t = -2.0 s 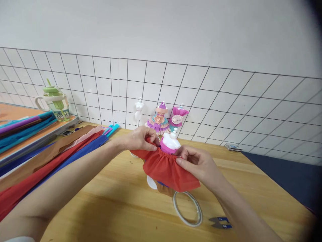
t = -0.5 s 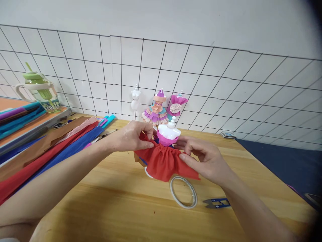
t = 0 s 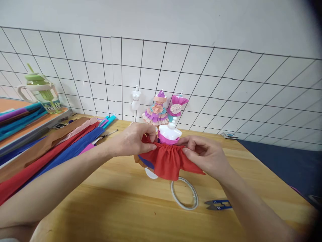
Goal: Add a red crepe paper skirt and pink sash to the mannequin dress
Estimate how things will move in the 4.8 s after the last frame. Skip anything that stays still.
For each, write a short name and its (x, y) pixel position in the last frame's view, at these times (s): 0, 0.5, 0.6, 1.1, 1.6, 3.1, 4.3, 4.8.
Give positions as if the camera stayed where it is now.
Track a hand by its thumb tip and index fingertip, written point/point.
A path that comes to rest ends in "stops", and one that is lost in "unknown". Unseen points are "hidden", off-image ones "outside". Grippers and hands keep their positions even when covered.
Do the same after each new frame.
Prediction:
left hand: (153, 146)/(147, 144) (151, 145)/(145, 142) (151, 146)/(144, 143) (146, 149)/(144, 149) (149, 145)/(144, 143) (153, 137)/(150, 134) (157, 142)/(155, 138) (157, 142)/(156, 139)
right hand: (183, 150)/(196, 157) (182, 147)/(194, 154) (183, 149)/(194, 156) (180, 151)/(194, 162) (180, 148)/(196, 159) (173, 143)/(191, 145) (168, 145)/(174, 143) (168, 147)/(168, 143)

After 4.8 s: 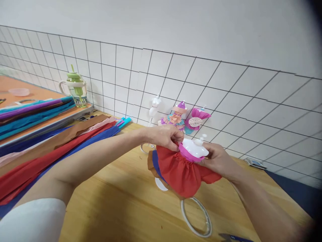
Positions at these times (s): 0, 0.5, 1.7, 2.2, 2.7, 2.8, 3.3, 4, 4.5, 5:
white mini mannequin with pink, blue and brown dress: (190, 156) (189, 154) (193, 167) (190, 167) (192, 165) (191, 165) (192, 166) (187, 166) (177, 157) (174, 157)
red crepe paper skirt: (182, 174) (181, 171) (185, 185) (181, 184) (183, 184) (183, 183) (183, 183) (185, 188) (179, 179) (179, 182)
thin pink crepe paper strip: hidden hidden hidden (181, 145) (182, 143) (182, 141) (184, 139) (185, 139) (192, 143) (196, 134)
left hand: (176, 151)/(176, 148) (176, 149)/(175, 148) (181, 169)/(178, 157) (177, 167)/(176, 158) (175, 157)/(178, 164) (176, 156)/(177, 165) (181, 155)/(183, 165) (189, 181)/(179, 162) (175, 165)/(172, 157) (170, 163)/(167, 156)
right hand: (189, 159)/(188, 155) (187, 158)/(186, 154) (189, 160)/(199, 165) unknown

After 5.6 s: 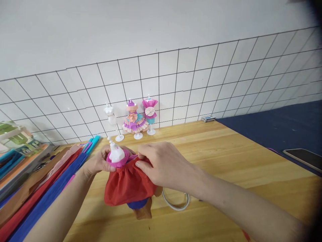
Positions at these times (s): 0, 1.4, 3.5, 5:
white mini mannequin with pink, blue and brown dress: (119, 161) (120, 172) (97, 198) hidden
red crepe paper skirt: (127, 184) (127, 191) hidden hidden
thin pink crepe paper strip: (132, 157) hidden (124, 188) (129, 171)
left hand: (114, 173)/(130, 157) (113, 184)/(122, 168) unknown
right hand: (139, 161)/(146, 165) (132, 163)/(131, 169) (131, 183)/(132, 192) (141, 159)/(138, 168)

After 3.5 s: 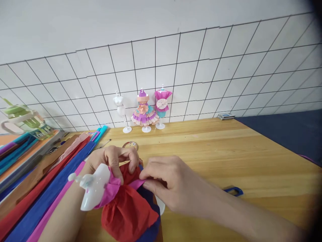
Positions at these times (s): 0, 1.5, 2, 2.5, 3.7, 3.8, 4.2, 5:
white mini mannequin with pink, blue and brown dress: (108, 191) hidden hidden hidden (144, 151) (145, 151) (146, 149) (158, 153)
red crepe paper skirt: hidden hidden hidden hidden (148, 170) (148, 170) (148, 170) (157, 174)
thin pink crepe paper strip: (136, 184) (142, 166) (142, 164) hidden hidden hidden hidden hidden
right hand: (143, 178)/(145, 188) (156, 154)/(152, 163) (155, 151)/(151, 159) (166, 165)/(164, 168) (177, 170)/(167, 172) (177, 170)/(168, 172) (165, 166)/(159, 151) (160, 155)/(157, 131)

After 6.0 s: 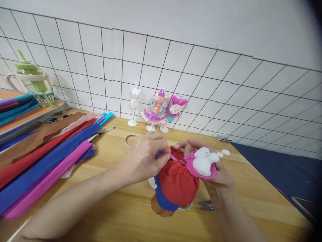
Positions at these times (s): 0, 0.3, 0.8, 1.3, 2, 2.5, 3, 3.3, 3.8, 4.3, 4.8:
white mini mannequin with pink, blue and brown dress: (193, 165) (192, 165) (192, 165) (192, 167) (189, 162) (191, 162) (191, 162) (190, 162) (190, 161) (192, 163) (198, 171)
red crepe paper skirt: (179, 181) (177, 180) (177, 180) (175, 181) (176, 181) (176, 179) (175, 178) (174, 177) (174, 181) (181, 186) (184, 192)
thin pink crepe paper strip: (161, 155) (157, 157) (149, 179) (145, 172) (130, 184) (132, 180) (129, 169) (127, 169) (127, 168) (128, 151) (128, 158)
left hand: (166, 153)/(168, 159) (163, 155)/(164, 160) (159, 160)/(160, 166) (158, 161)/(158, 165) (155, 162)/(160, 167) (168, 162)/(160, 169) (168, 160)/(155, 166) (166, 160)/(149, 164) (165, 162)/(154, 168) (152, 148)/(148, 155) (123, 164)/(126, 159)
right hand: (203, 173)/(189, 143) (203, 174)/(187, 144) (202, 172)/(187, 144) (203, 176)/(186, 147) (197, 170)/(187, 144) (201, 173)/(190, 142) (197, 170)/(187, 147) (196, 170)/(187, 150) (196, 169)/(187, 151) (199, 171)/(185, 150) (209, 176)/(193, 153)

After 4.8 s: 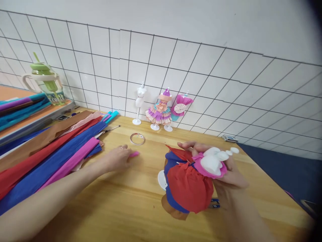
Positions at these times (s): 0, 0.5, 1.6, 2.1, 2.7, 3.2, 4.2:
white mini mannequin with pink, blue and brown dress: (203, 167) (189, 154) (194, 149) (195, 150) (195, 150) (196, 151) (191, 147)
red crepe paper skirt: (190, 186) (185, 180) (198, 165) (193, 160) (198, 163) (195, 167) (189, 154)
thin pink crepe paper strip: (134, 155) hidden (124, 162) stops
left hand: (129, 159)/(132, 156) (167, 161)/(171, 154) (176, 160)/(180, 163) (186, 165)/(187, 162) (187, 157)/(186, 166) (187, 156)/(188, 168) (187, 160)/(189, 167)
right hand: (215, 172)/(199, 150) (201, 160)/(177, 130) (196, 167)/(196, 162) (203, 159)/(200, 166) (202, 165)/(201, 170) (198, 161)/(198, 172) (197, 170)/(186, 161)

